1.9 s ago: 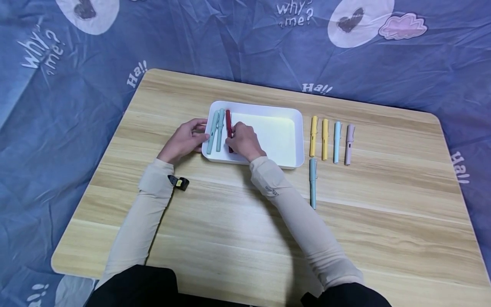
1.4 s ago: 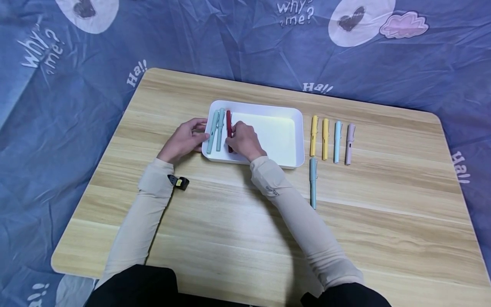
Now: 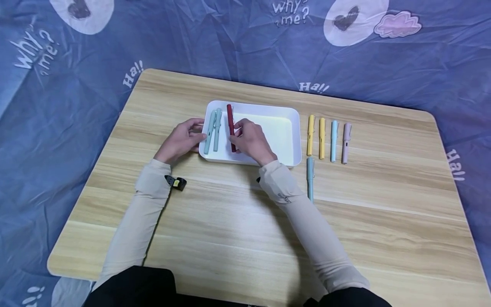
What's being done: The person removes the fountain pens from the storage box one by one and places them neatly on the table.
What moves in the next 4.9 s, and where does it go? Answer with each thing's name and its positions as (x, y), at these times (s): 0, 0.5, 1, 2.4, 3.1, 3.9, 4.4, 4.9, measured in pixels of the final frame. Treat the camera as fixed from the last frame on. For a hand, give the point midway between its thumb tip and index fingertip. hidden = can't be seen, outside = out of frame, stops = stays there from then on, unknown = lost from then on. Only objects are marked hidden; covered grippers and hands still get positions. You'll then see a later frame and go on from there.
dark red fountain pen: (232, 128) (240, 123) (255, 120) (298, 132) (322, 142) (340, 169) (335, 178) (331, 185)
right hand: (236, 133) (244, 128) (259, 126) (303, 139) (327, 149) (347, 177) (342, 186) (337, 193)

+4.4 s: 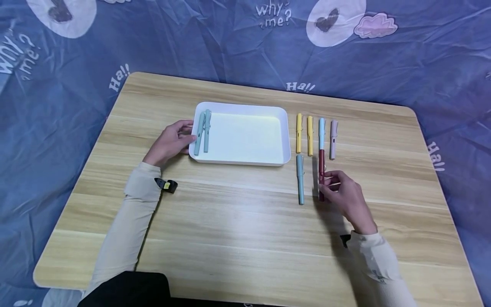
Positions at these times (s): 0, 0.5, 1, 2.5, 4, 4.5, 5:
dark red fountain pen: (321, 175) (318, 181) (316, 183) stops
right hand: (328, 182) (325, 189) (323, 191) (329, 180) (324, 145) (305, 130) (274, 121)

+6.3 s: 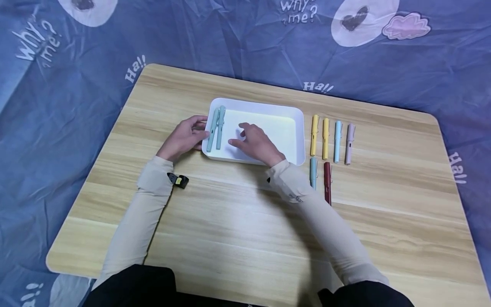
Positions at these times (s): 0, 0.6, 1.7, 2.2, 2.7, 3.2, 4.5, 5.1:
light teal fountain pen: (220, 128) (220, 128) (219, 127) (221, 127) (223, 128) (225, 130) (246, 123) (267, 125)
right hand: (239, 131) (229, 136) (224, 132) (226, 132) (226, 133) (229, 134) (250, 125) (272, 128)

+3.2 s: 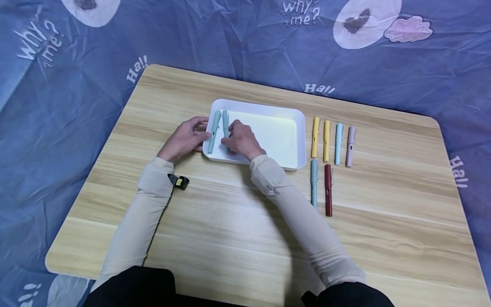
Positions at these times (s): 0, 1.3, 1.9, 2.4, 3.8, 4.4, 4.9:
light teal fountain pen: (226, 131) (247, 125) (268, 126) (285, 129) (339, 170) (344, 188) (342, 191)
right hand: (230, 135) (252, 127) (274, 129) (290, 133) (346, 175) (352, 192) (350, 197)

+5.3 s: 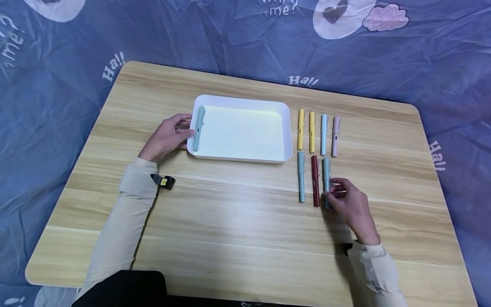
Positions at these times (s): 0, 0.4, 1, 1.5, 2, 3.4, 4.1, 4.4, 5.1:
right hand: (335, 189) (333, 189) (333, 189) (339, 185) (349, 170) (324, 131) (306, 118) (299, 115) (260, 115)

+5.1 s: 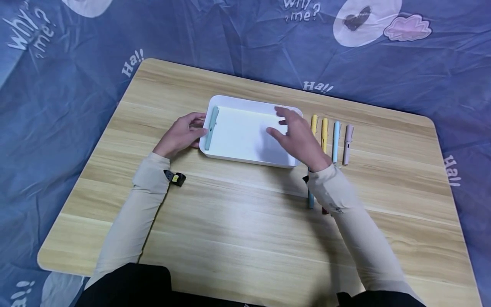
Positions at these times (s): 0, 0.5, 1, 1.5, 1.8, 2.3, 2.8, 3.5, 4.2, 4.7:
light teal fountain pen: (211, 128) (211, 128) (211, 128) (211, 128) (211, 128) (211, 128) (211, 128) (210, 128) (218, 128) (230, 124)
right hand: (276, 118) (245, 125) (225, 128) (220, 132) (217, 132) (215, 131) (214, 130) (213, 132) (222, 131) (233, 128)

